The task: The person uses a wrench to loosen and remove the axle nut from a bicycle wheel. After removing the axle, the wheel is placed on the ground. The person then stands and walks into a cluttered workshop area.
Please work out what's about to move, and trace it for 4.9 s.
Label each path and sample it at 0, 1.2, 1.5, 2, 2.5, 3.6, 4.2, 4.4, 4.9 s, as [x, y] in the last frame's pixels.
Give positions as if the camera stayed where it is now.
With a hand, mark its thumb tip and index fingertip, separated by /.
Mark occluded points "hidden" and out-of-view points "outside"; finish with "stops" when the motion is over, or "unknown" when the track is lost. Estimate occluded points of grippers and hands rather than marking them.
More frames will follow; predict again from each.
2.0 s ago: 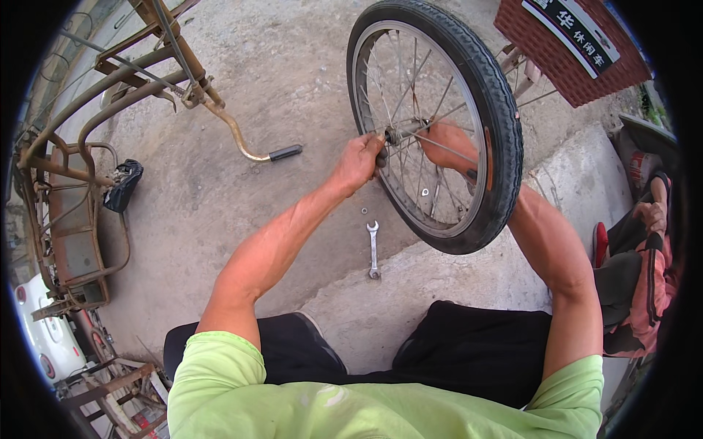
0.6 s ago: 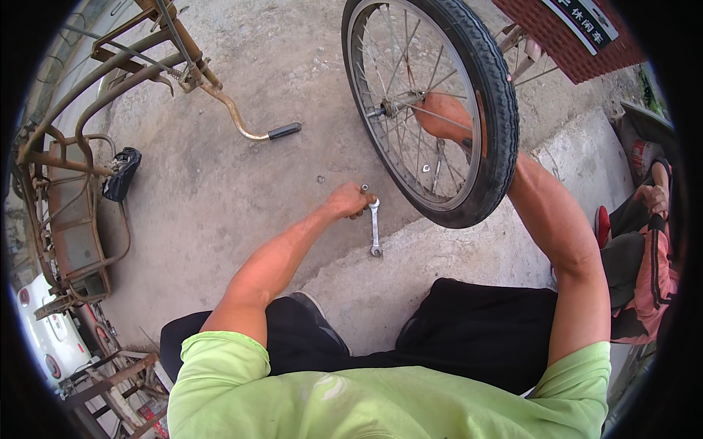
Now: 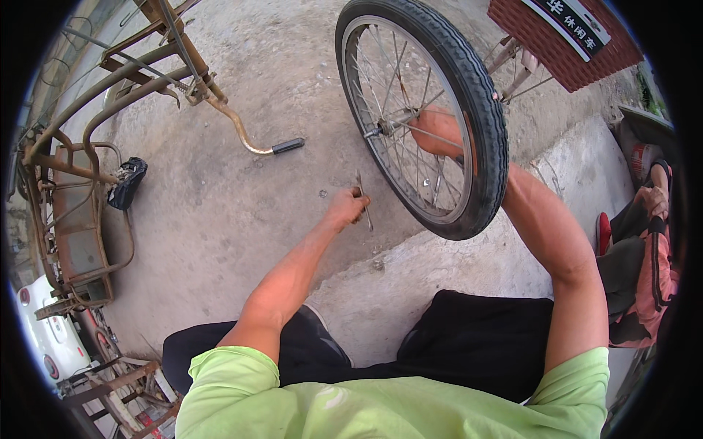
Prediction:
silver combination wrench: [364, 201] [346, 104] [347, 102] [352, 122] [388, 169] [393, 171] [365, 144] [391, 171] [356, 123]
left hand: [366, 200]/[364, 203] [348, 91]/[349, 98] [351, 89]/[353, 97] [358, 110]/[356, 112] [400, 185]/[407, 188] [390, 172]/[416, 196] [356, 127]/[380, 147] [383, 164]/[409, 188] [338, 102]/[365, 119]
right hand: [414, 123]/[426, 129] [423, 113]/[432, 106] [421, 118]/[431, 112] [414, 128]/[427, 131] stops

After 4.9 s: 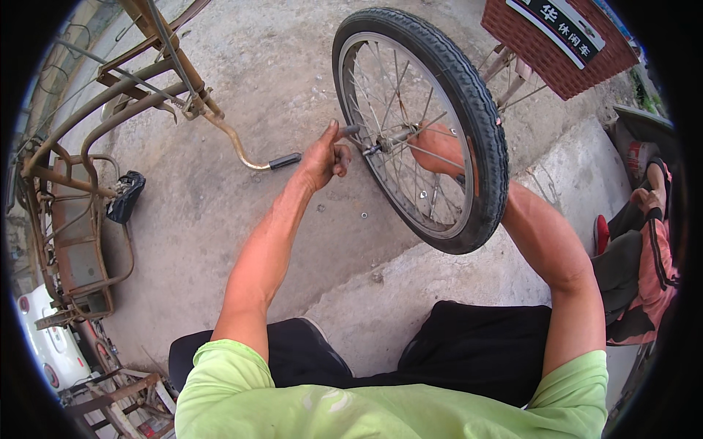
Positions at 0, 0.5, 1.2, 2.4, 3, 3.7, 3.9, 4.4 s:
silver combination wrench: [351, 140] [381, 157] [393, 176] [345, 130] [395, 165] [392, 181] [375, 115] [388, 186]
left hand: [334, 118]/[360, 134] [375, 151]/[414, 167] [392, 184]/[418, 203] [324, 109]/[349, 120] [392, 165]/[428, 182] [387, 181]/[420, 201] [353, 116]/[397, 133] [380, 183]/[410, 204]

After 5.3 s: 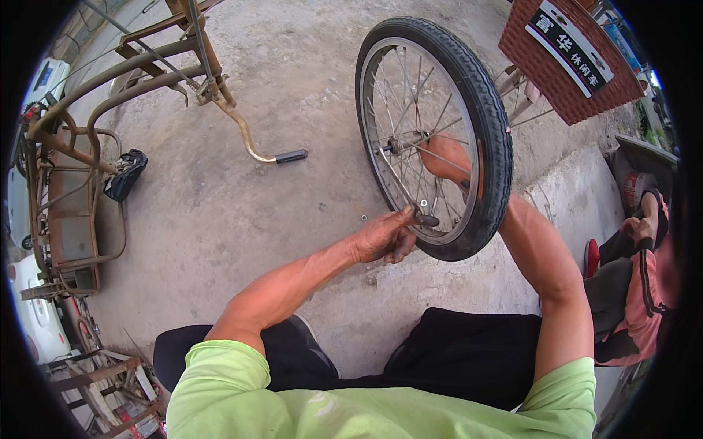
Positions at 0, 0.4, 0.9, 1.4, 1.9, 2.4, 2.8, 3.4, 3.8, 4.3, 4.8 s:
silver combination wrench: [400, 185] [358, 132] [362, 159] [402, 145] [365, 157] [397, 145] [359, 149] [365, 123] [378, 180] [356, 124] [391, 187]
left hand: [404, 197]/[430, 218] [347, 105]/[372, 123] [350, 148]/[363, 159] [382, 140]/[420, 165] [357, 145]/[372, 158] [403, 155]/[417, 179] [351, 135]/[361, 150] [349, 92]/[377, 107] [365, 168]/[389, 187] [340, 93]/[369, 111] [392, 193]/[417, 219]

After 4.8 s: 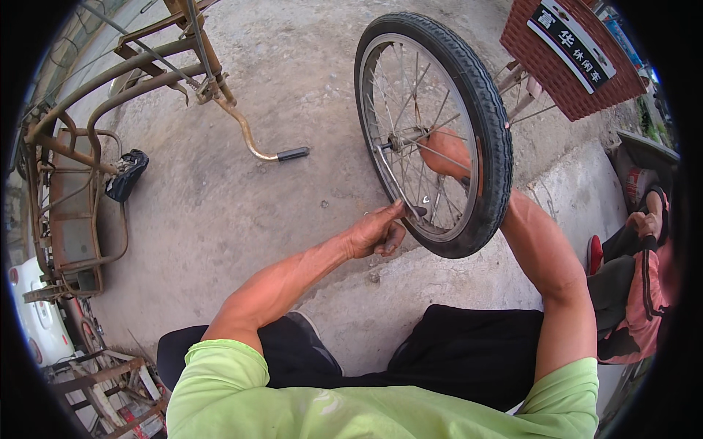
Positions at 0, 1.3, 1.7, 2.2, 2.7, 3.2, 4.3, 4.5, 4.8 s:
silver combination wrench: [395, 183] [351, 128] [389, 186] [356, 142] [398, 180] [363, 153] [392, 188] [402, 136] [360, 135]
left hand: [396, 190]/[421, 216] [337, 97]/[366, 115] [389, 193]/[410, 200] [340, 117]/[365, 132] [400, 194]/[425, 208] [347, 140]/[370, 155] [386, 183]/[411, 204] [378, 136]/[415, 160] [348, 113]/[370, 133]

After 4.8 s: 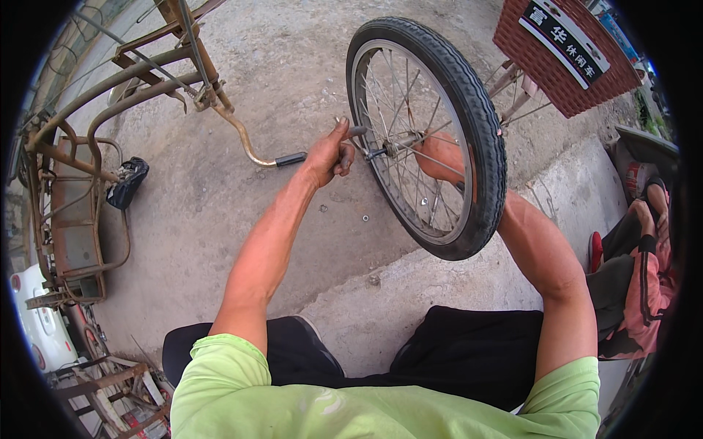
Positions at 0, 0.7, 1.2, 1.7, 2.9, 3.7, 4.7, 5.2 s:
silver combination wrench: [354, 140] [359, 127] [386, 190] [348, 121] [363, 178] [361, 169] [357, 155] [367, 184]
left hand: [341, 119]/[364, 138] [345, 106]/[382, 122] [381, 191]/[404, 208] [347, 104]/[370, 120] [348, 167]/[371, 185] [337, 155]/[360, 169] [336, 146]/[360, 152] [355, 173]/[376, 199]

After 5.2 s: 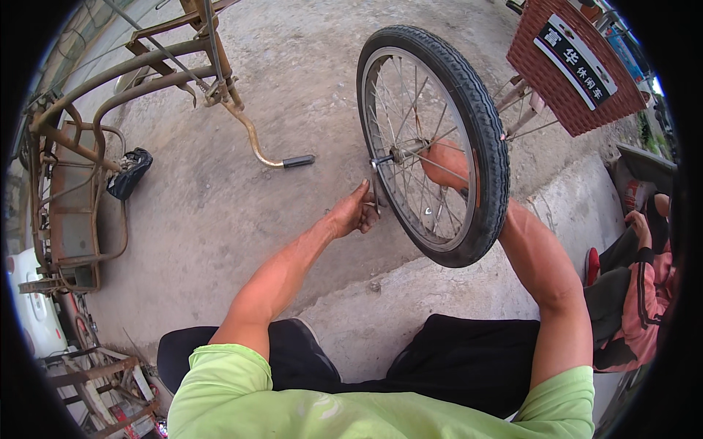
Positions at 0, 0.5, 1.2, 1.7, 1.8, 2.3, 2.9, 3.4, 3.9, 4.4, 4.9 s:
silver combination wrench: [376, 190] [405, 160] [362, 162] [396, 198] [397, 188] [387, 195] [377, 183] [362, 197] stops
left hand: [365, 178]/[384, 205] [377, 143]/[425, 177] [344, 133]/[368, 156] [392, 199]/[428, 226] [395, 189]/[435, 214] [360, 162]/[377, 190] [389, 197]/[385, 202] [379, 170]/[374, 158] [377, 159]/[365, 164] [378, 163]/[369, 165] [369, 158]/[370, 173]
right hand: [424, 150]/[434, 157] [424, 158]/[430, 163] [427, 157]/[439, 160] [429, 152]/[439, 158] [427, 156]/[437, 163] [430, 154]/[442, 156] [429, 152]/[439, 159] [436, 147]/[439, 146] [430, 139]/[434, 137] [430, 145]/[436, 144] [402, 165]/[408, 164]

